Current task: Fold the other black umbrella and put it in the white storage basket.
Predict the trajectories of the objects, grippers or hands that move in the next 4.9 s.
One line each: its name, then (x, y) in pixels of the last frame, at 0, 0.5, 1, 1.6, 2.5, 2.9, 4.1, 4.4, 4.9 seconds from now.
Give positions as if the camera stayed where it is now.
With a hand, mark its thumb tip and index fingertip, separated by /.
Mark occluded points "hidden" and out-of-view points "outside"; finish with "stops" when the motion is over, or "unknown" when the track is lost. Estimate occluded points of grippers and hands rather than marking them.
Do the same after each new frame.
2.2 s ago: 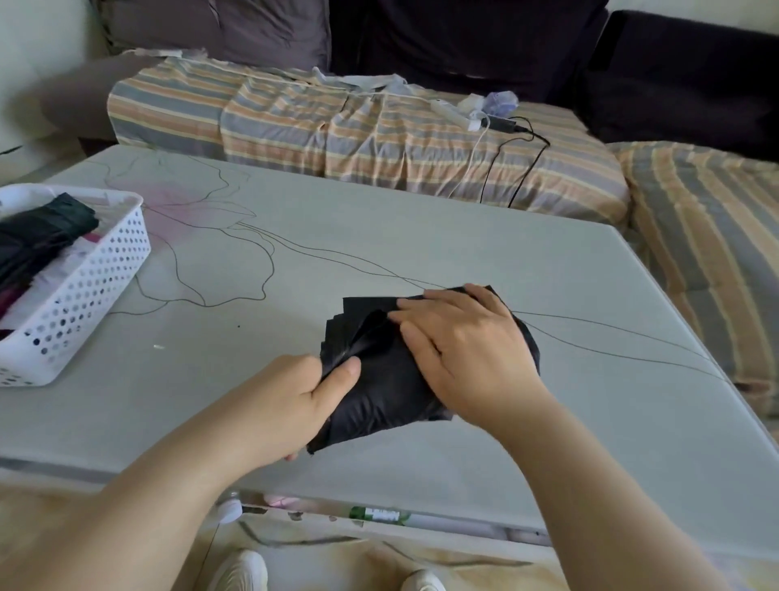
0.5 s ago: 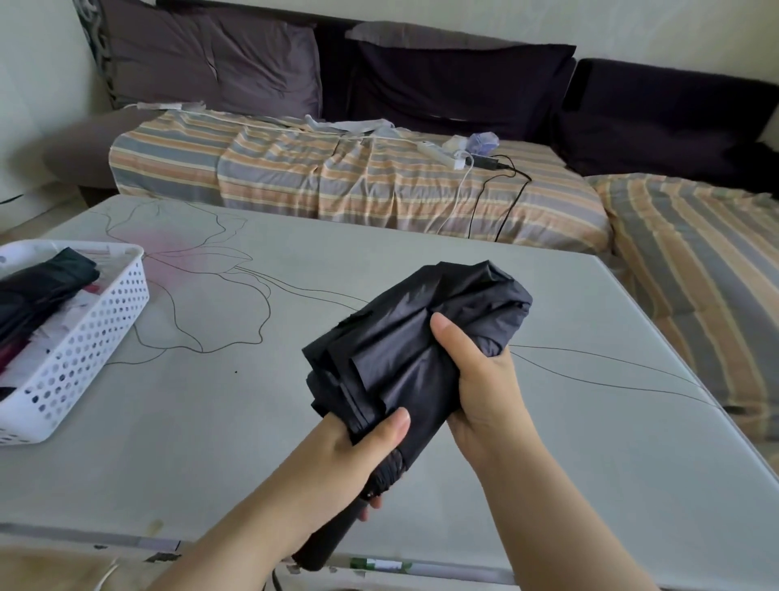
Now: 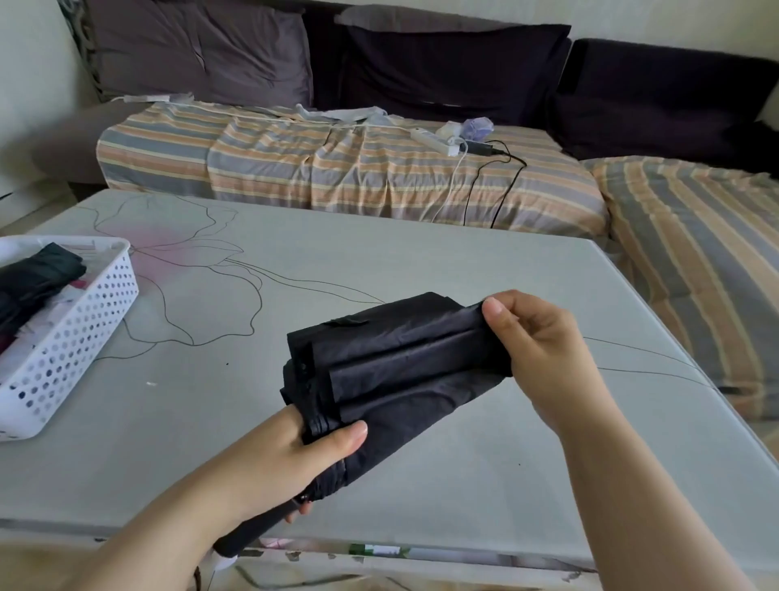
black folding umbrella with button handle: (377, 388) (385, 401) (394, 424) (352, 404) (387, 357) (387, 370) (394, 376) (390, 377) (343, 382)
left hand: (367, 422)/(353, 436) (360, 431)/(343, 453) (363, 456)/(334, 486) (344, 413)/(309, 447) (407, 415)/(399, 425) (399, 430)/(391, 428) (391, 404)/(407, 419) (390, 413)/(365, 390) unknown
right hand: (478, 299)/(471, 324) (456, 322)/(449, 320) (434, 346)/(455, 368) (385, 366)/(369, 364) (419, 299)/(405, 300) (387, 318)/(397, 316) (405, 309)/(379, 309) (367, 349)/(374, 322) (349, 336)/(361, 307)

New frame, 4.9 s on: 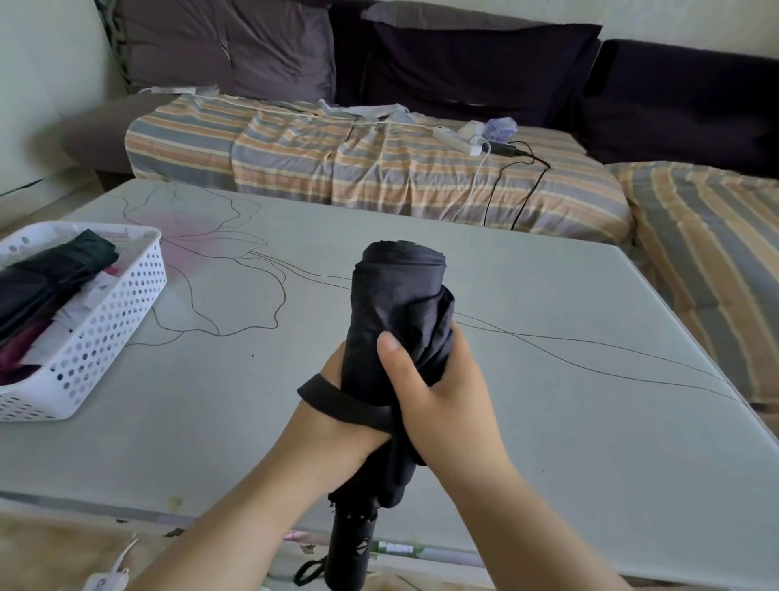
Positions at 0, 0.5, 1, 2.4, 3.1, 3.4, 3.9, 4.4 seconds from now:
black folding umbrella with button handle: (380, 380) (344, 358) (382, 383) (396, 396) (446, 366) (459, 361) (441, 374) (445, 373)
right hand: (387, 335)/(400, 306) (516, 288)/(508, 283) (443, 302)/(475, 349) (369, 350)/(386, 339) (464, 302)/(463, 294) (482, 302)/(494, 299) (479, 292)/(472, 287) (490, 312)/(507, 319)

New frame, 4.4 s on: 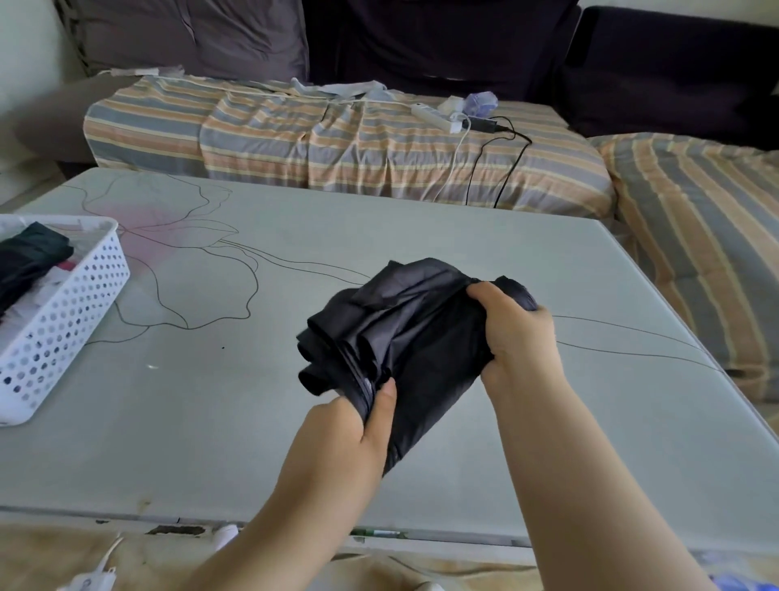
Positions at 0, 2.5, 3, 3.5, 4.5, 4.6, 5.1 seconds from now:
black folding umbrella with button handle: (416, 356) (405, 366) (418, 364) (401, 376) (416, 376) (414, 377) (419, 354)
left hand: (385, 371)/(357, 437) (381, 348)/(418, 402) (392, 353)/(391, 375) (346, 347)/(330, 400) (382, 373)/(437, 419) (388, 363)/(433, 464) (410, 401)/(396, 362)
right hand: (463, 291)/(480, 297) (420, 291)/(372, 290) (402, 300)/(408, 296) (413, 285)/(387, 295) (426, 277)/(400, 289) (431, 274)/(401, 292) (429, 267)/(408, 305)

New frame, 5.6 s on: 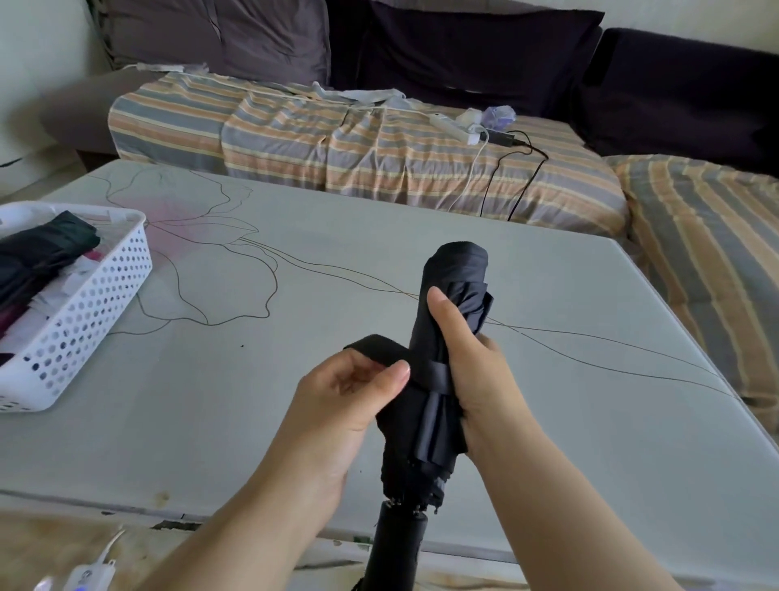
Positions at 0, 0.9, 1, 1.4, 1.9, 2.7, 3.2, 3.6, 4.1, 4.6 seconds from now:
black folding umbrella with button handle: (430, 396) (399, 390) (399, 386) (397, 379) (337, 357) (362, 387) (345, 347) (142, 300) outside (9, 268)
left hand: (416, 370)/(407, 377) (371, 375)/(381, 372) (369, 370)/(393, 372) (420, 418)/(414, 380) (348, 376)/(368, 365) (380, 408)/(395, 377) (357, 363)/(372, 326) (141, 314)/(156, 278) outside outside
right hand: (424, 291)/(412, 319) (399, 315)/(375, 346) (403, 313)/(377, 335) (410, 296)/(383, 315) (413, 401)/(401, 359) (401, 365)/(399, 379) (355, 302)/(359, 323) (145, 295)/(152, 311) outside (34, 333)/(18, 319)

